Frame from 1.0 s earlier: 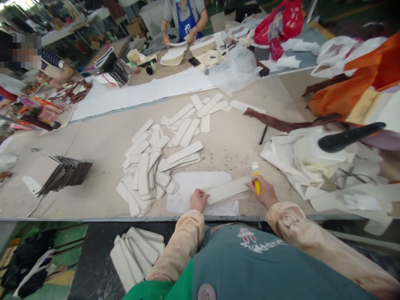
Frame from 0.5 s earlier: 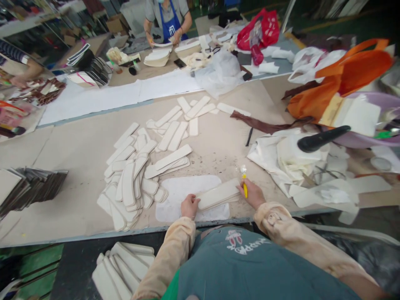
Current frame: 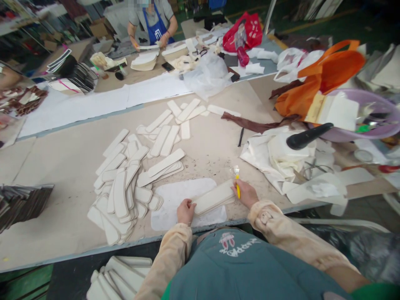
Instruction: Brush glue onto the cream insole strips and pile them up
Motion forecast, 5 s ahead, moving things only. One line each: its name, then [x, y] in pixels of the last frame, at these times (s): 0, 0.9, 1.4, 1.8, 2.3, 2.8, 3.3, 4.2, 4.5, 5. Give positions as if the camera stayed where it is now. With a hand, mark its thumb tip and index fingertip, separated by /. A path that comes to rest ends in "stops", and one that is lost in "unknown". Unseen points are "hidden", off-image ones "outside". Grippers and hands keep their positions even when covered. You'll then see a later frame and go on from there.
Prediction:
yellow glue brush: [238, 185] [232, 192] [243, 187] [239, 191] [235, 191] [223, 193] [222, 197] [223, 201] [221, 199] [220, 198]
cream insole strip: [213, 197] [211, 198] [218, 197] [205, 201] [185, 195] [172, 197] [172, 198] [169, 199] [169, 199] [173, 202]
left hand: [193, 204]/[191, 203] [194, 203]/[191, 202] [200, 205]/[197, 201] [194, 190]/[184, 172] [133, 180]/[139, 174] [129, 186]/[136, 177] [124, 189]/[129, 182] [131, 189]/[135, 181] [133, 189]/[137, 183] [117, 195]/[126, 189]
right hand: [234, 187]/[234, 187] [230, 199]/[229, 196] [238, 194]/[240, 189] [232, 202]/[236, 194] [220, 197]/[228, 191] [208, 202]/[217, 195] [206, 204]/[216, 196] [207, 209]/[217, 199] [207, 208]/[216, 199] [206, 206]/[214, 198]

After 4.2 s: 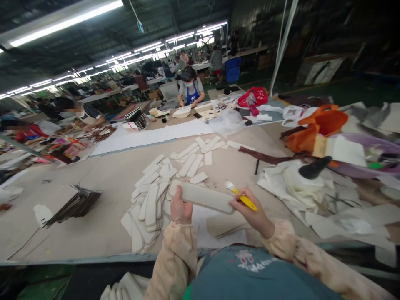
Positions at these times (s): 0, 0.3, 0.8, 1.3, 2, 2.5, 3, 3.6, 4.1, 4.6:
yellow glue brush: [244, 198] [243, 198] [241, 199] [235, 200] [218, 199] [212, 196] [232, 197] [254, 220] [260, 229] [230, 222]
cream insole strip: [203, 197] [203, 197] [208, 199] [204, 201] [194, 201] [179, 201] [151, 205] stops
beige backing strip: [227, 223] [227, 223] [227, 223] [227, 223] [227, 223] [227, 223] [227, 223] [234, 218] stops
left hand: [180, 186]/[182, 182] [180, 187]/[183, 183] [172, 187]/[177, 185] [190, 198]/[187, 192] [180, 198]/[178, 194] [165, 197]/[165, 194] [150, 196]/[149, 193] [225, 238]/[218, 215] [220, 236]/[216, 213] [219, 234]/[215, 216]
right hand: [232, 202]/[239, 198] [232, 202]/[238, 199] [231, 204]/[237, 201] [224, 204]/[231, 201] [209, 204]/[215, 200] [205, 201]/[209, 198] [225, 201]/[228, 199] [247, 220]/[247, 221] [254, 229]/[254, 232] [226, 223]/[225, 226]

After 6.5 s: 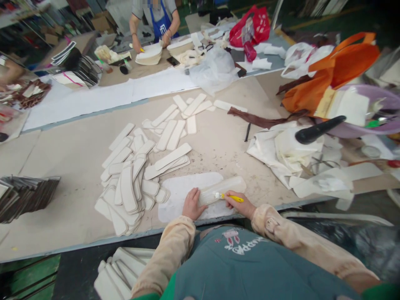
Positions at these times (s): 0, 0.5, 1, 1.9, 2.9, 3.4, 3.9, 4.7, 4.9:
yellow glue brush: [231, 197] [261, 189] [272, 193] [256, 196] [268, 196] [246, 180] [239, 176] [237, 175] [223, 192]
cream insole strip: [173, 156] [173, 156] [173, 156] [174, 153] [234, 214] [221, 192] stops
left hand: [205, 207]/[201, 191] [205, 206]/[201, 191] [197, 200]/[192, 187] [160, 162]/[162, 163] [212, 225]/[209, 219] [198, 199]/[194, 196] [198, 199]/[194, 195] [198, 198]/[196, 193] [198, 198]/[197, 192]
right hand: [226, 198]/[226, 202] [256, 188]/[255, 192] [264, 190]/[262, 188] [249, 196]/[249, 193] [258, 199]/[262, 196] [239, 184]/[241, 183] [234, 180]/[236, 180] [235, 180]/[232, 179] [222, 198]/[220, 194]

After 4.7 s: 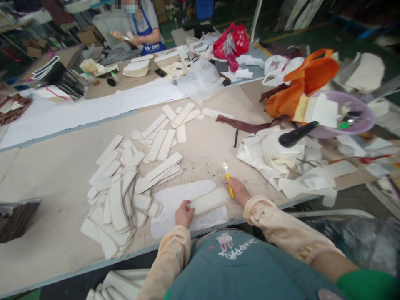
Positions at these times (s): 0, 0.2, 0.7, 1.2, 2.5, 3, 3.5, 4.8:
yellow glue brush: [229, 182] [216, 200] [237, 190] [239, 185] [233, 137] [240, 132] [242, 137] [249, 141]
cream insole strip: [209, 201] [213, 199] [213, 198] [214, 198] [207, 195] [209, 186] [213, 191] [217, 191]
left hand: [192, 208]/[190, 203] [192, 208]/[191, 202] [193, 208]/[192, 201] [193, 208]/[191, 205] [198, 215]/[205, 209] [208, 230]/[210, 214] [208, 224]/[212, 214] [213, 228]/[219, 218]
right hand: [227, 187]/[224, 186] [215, 207]/[213, 203] [232, 197]/[231, 193] [234, 190]/[235, 187] [216, 144]/[227, 139] [222, 145]/[232, 137] [226, 144]/[236, 138] [231, 147]/[241, 140]

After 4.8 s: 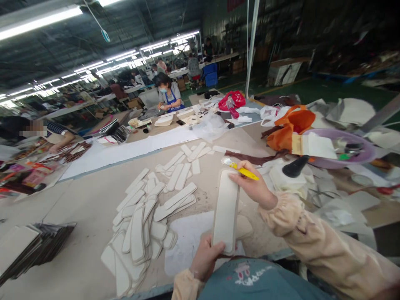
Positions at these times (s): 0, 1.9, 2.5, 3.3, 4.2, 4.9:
yellow glue brush: [243, 171] [230, 203] [238, 235] [223, 236] [226, 240] [252, 228]
cream insole strip: [226, 210] [138, 225] stops
beige backing strip: [241, 227] [241, 227] [230, 233] [231, 232] stops
left hand: [225, 243]/[231, 239] [131, 228]/[130, 232] [211, 254]/[201, 230] [214, 250]/[206, 233] stops
right hand: [232, 175]/[238, 170] [222, 208]/[226, 204] [234, 236]/[232, 237] [218, 238]/[218, 240] [223, 242]/[222, 244] [248, 229]/[247, 231]

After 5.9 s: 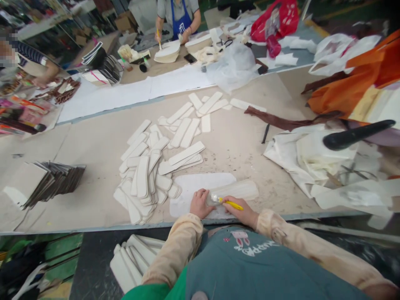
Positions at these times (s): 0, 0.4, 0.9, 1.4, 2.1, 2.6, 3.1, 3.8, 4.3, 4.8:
yellow glue brush: [228, 203] [236, 196] [266, 201] [269, 202] [280, 192] [285, 201] [274, 193] [258, 186] [257, 186] [256, 183]
cream insole strip: [186, 153] [186, 153] [186, 153] [187, 150] [244, 208] [241, 216] [233, 197] [230, 192] stops
left hand: [214, 207]/[210, 192] [214, 209]/[209, 192] [188, 168]/[186, 163] [180, 157]/[179, 159] [225, 204]/[229, 209] [228, 216]/[227, 217] [211, 206]/[207, 205] [207, 196]/[204, 195] [207, 195]/[204, 194] [208, 195]/[206, 192]
right hand: [225, 205]/[222, 205] [231, 197]/[229, 199] [258, 200]/[256, 198] [261, 201]/[259, 198] [274, 192]/[275, 190] [271, 202]/[277, 200] [264, 196]/[269, 195] [253, 189]/[255, 189] [253, 189]/[253, 188] [254, 188]/[252, 187]

